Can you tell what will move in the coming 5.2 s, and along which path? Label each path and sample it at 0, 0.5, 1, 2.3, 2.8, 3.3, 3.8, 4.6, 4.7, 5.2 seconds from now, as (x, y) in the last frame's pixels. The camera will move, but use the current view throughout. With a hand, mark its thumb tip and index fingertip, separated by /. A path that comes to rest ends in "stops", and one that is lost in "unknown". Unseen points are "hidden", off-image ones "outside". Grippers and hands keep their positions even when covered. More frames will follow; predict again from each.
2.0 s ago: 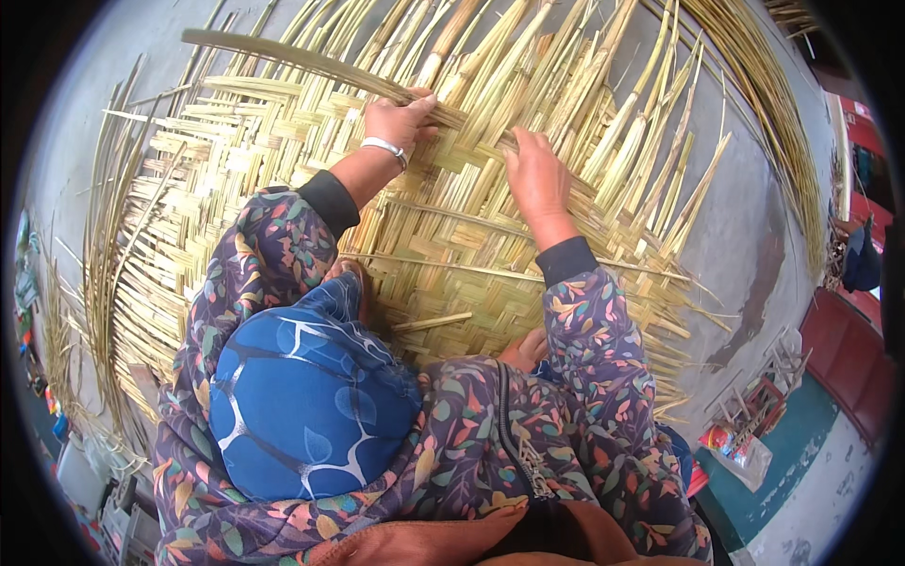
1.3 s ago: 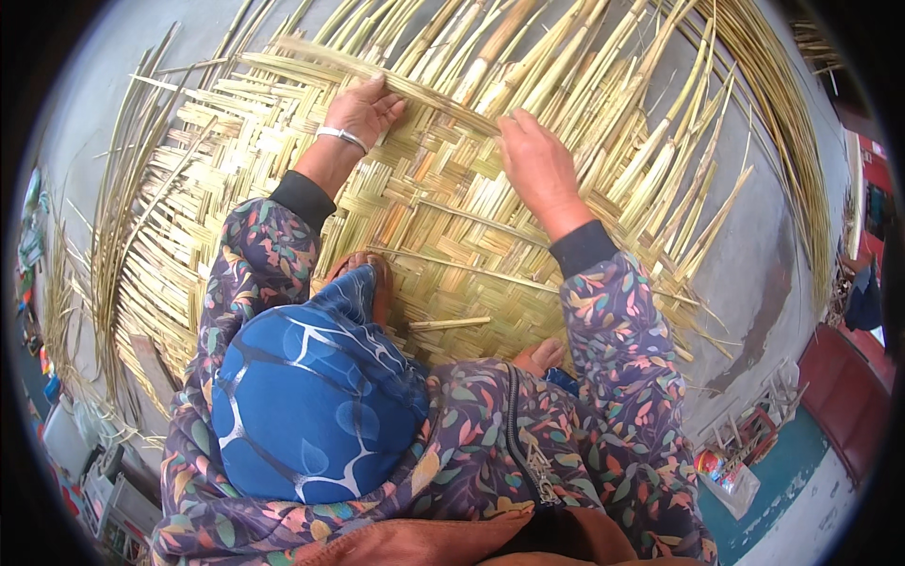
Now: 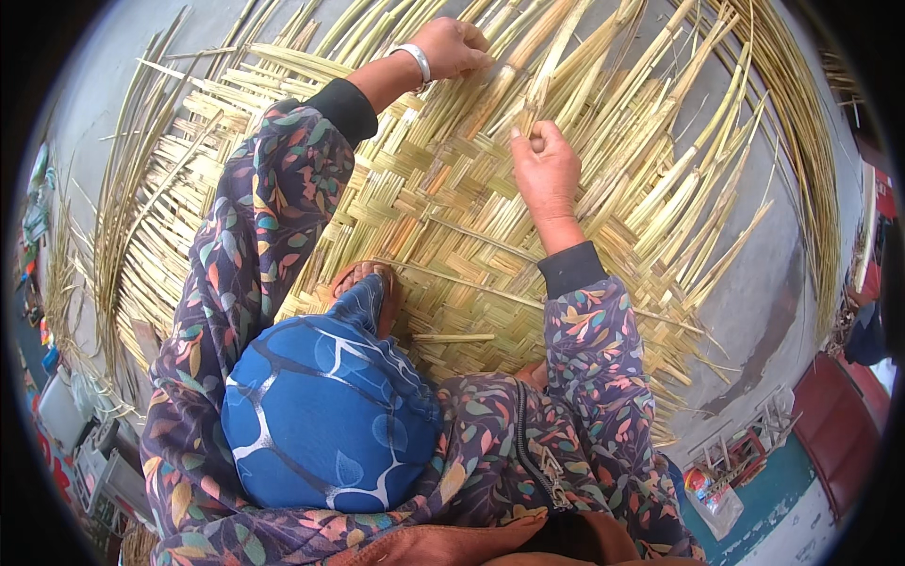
flattened reed strip: (539, 88) (540, 92) (549, 97) (456, 68) (411, 91) (394, 88) (427, 57) (446, 55) (455, 54) (467, 58)
left hand: (488, 59)/(479, 52) (474, 71)/(481, 70) (530, 97)/(506, 93) (461, 74)/(467, 70) (409, 90)/(416, 81) (345, 58)/(360, 53) (407, 35)/(404, 29) (412, 42)/(433, 29) (430, 44)/(442, 36) (447, 57)/(438, 51)
right hand: (514, 133)/(524, 140) (513, 136)/(524, 144) (515, 140)/(526, 151) (502, 134)/(513, 131) (514, 153)/(512, 133) (445, 107)/(449, 93) (432, 86)/(448, 89) (441, 86)/(452, 92) (446, 85)/(458, 90) (453, 84)/(465, 90)

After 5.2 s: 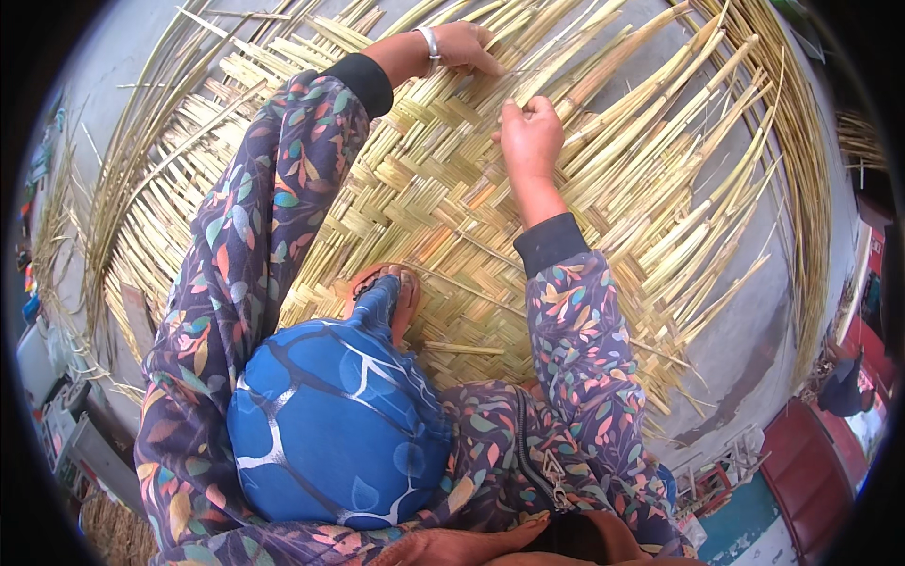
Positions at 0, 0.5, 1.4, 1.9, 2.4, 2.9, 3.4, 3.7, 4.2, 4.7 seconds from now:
flattened reed strip: (526, 82) (468, 60) (433, 66) stops
long split reed strip with thin tail: (508, 263) (508, 263) (508, 263) (550, 236) (524, 197) (511, 193) (508, 202) (506, 210) (498, 205) (488, 201)
left hand: (505, 75)/(495, 66) (466, 49)/(471, 42) (381, 63)/(386, 47) (495, 246)/(500, 237) (466, 140)/(473, 141) (493, 165)/(492, 162) (501, 191)/(494, 194) (502, 200)/(494, 200) (497, 189)/(484, 191) (456, 128)/(447, 132)
right hand: (506, 103)/(515, 111) (500, 110)/(506, 94) (505, 223)/(498, 204) (561, 263)/(565, 252) (554, 235)/(550, 230) (539, 230)/(535, 223) (522, 225)/(523, 223) (520, 228)/(529, 226) (518, 244)/(532, 249) (531, 270)/(546, 277)

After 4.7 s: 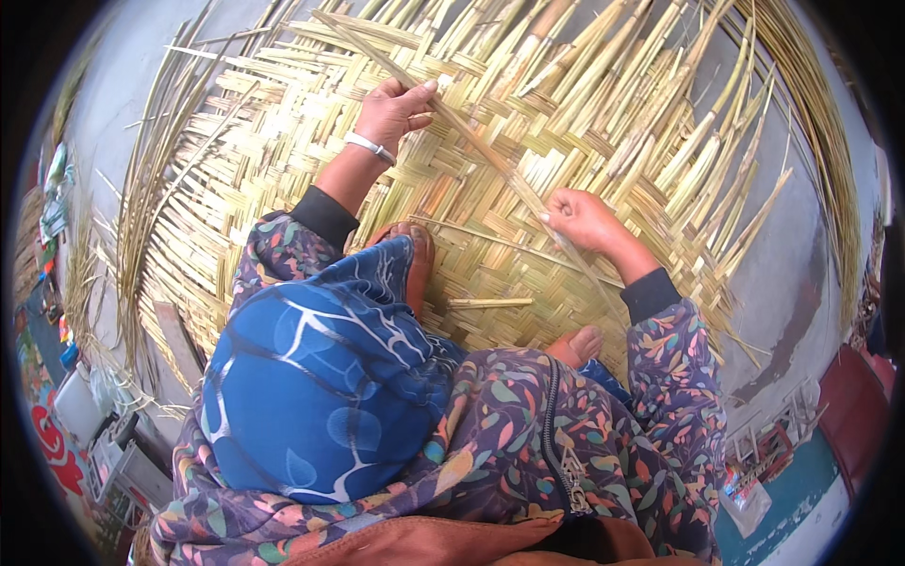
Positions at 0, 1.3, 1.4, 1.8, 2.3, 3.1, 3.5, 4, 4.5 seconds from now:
long split reed strip with thin tail: (484, 150) (532, 155) (528, 170) (533, 173) (541, 174) (538, 181) (535, 187) (530, 191) (596, 153)
left hand: (433, 82)/(427, 90) (487, 96)/(494, 101) (531, 153)/(532, 157) (532, 149)/(530, 144) (501, 116)/(496, 114) (526, 151)/(526, 150) (529, 165)/(527, 163) (538, 170)/(528, 160) (584, 127)/(568, 103)
right hand: (544, 216)/(561, 220) (563, 213)/(565, 209) (548, 209)/(547, 205) (555, 208)/(565, 211) (570, 213)/(576, 203) (560, 215)/(547, 225) (546, 216)/(553, 212) (534, 219)/(538, 216) (594, 171)/(598, 180)

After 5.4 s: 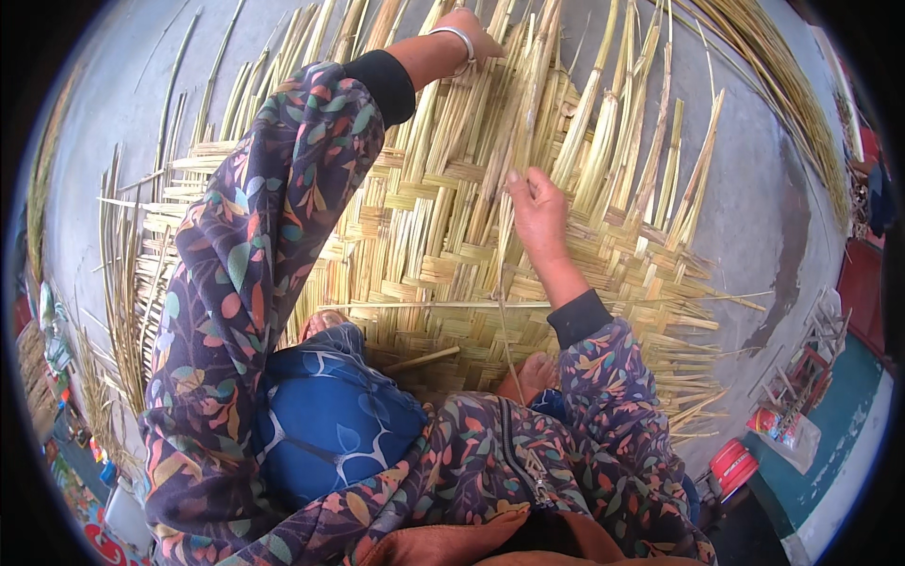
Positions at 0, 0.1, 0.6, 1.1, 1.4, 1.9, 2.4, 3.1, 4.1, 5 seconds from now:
long split reed strip with thin tail: (520, 149) (515, 150) (517, 148) (508, 152) (506, 151) (501, 121) (435, 95) (395, 141) (411, 138) (416, 124)
left hand: (499, 53)/(477, 43) (494, 58)/(473, 48) (483, 48)/(479, 43) (496, 27)/(494, 47) (448, 7)/(487, 40) (497, 57)/(503, 61) (401, 85)/(402, 84) (328, 121)/(338, 129) (350, 122)/(360, 123) (367, 105)/(365, 79)
right hand: (511, 174)/(525, 198) (507, 175)/(522, 198) (504, 176)/(517, 199) (497, 179)/(510, 201) (497, 176)/(509, 199) (503, 141)/(512, 145) (505, 126)/(518, 125) (507, 162)/(517, 158) (528, 166)/(549, 166) (410, 133)/(419, 127)

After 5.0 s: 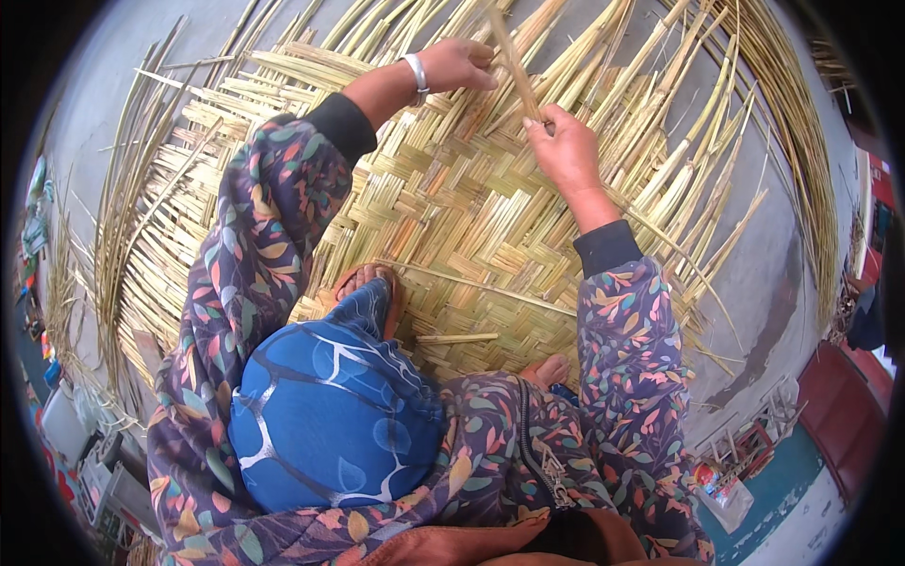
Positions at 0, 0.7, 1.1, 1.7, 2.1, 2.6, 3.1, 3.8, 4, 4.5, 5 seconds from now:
long split reed strip with thin tail: (534, 117) (554, 116) (555, 114) (551, 116) (544, 114) (540, 109) (502, 100) (493, 110) (496, 109) (489, 106) (453, 89)
left hand: (499, 80)/(496, 56) (555, 49)/(520, 49) (564, 75)/(545, 60) (557, 65)/(555, 53) (561, 52)/(559, 43) (540, 59)/(532, 23) (430, 66)/(429, 57) (425, 75)/(429, 71) (425, 71)/(432, 67) (421, 73)/(429, 64) (419, 82)/(428, 75)
right hand: (528, 123)/(534, 121) (545, 125)/(549, 140) (543, 123)/(547, 140) (537, 123)/(540, 130) (528, 129)/(535, 121) (529, 126)/(534, 117) (533, 128)/(530, 116) (527, 135)/(532, 126) (529, 125)/(535, 122) (537, 124)/(534, 122) (478, 88)/(473, 88)

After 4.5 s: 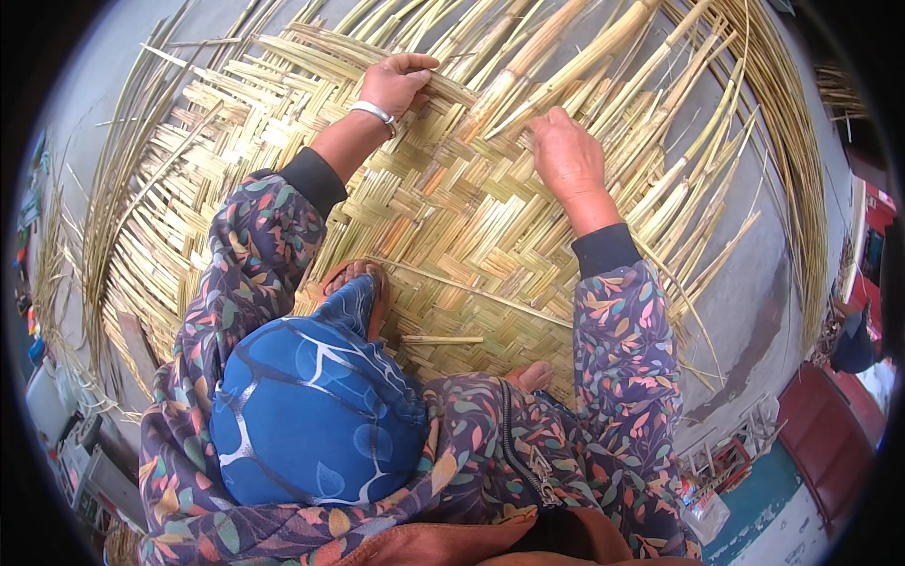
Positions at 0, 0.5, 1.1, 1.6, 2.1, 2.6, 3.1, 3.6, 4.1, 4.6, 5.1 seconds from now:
long split reed strip with thin tail: (496, 112) (465, 93) (454, 90) (455, 84) (465, 70) (487, 72) (495, 72) (463, 67) (445, 79) (433, 85) (477, 120)
left hand: (431, 72)/(440, 64) (429, 81)/(439, 75) (425, 54)/(413, 69) (422, 62)/(429, 61) (447, 60)/(449, 43) (462, 69)/(439, 59) (460, 53)/(443, 60) (453, 53)/(451, 55) (414, 60)/(418, 54) (419, 112)/(407, 76) (429, 121)/(420, 91)
right hand: (542, 134)/(539, 131) (487, 93)/(482, 92) (473, 98)/(473, 100) (454, 91)/(459, 78) (461, 79)/(467, 80) (472, 82)/(482, 88) (476, 80)/(481, 88) (455, 84)/(465, 76) (469, 99)/(466, 91) (459, 124)/(457, 112) (620, 277)/(620, 253)

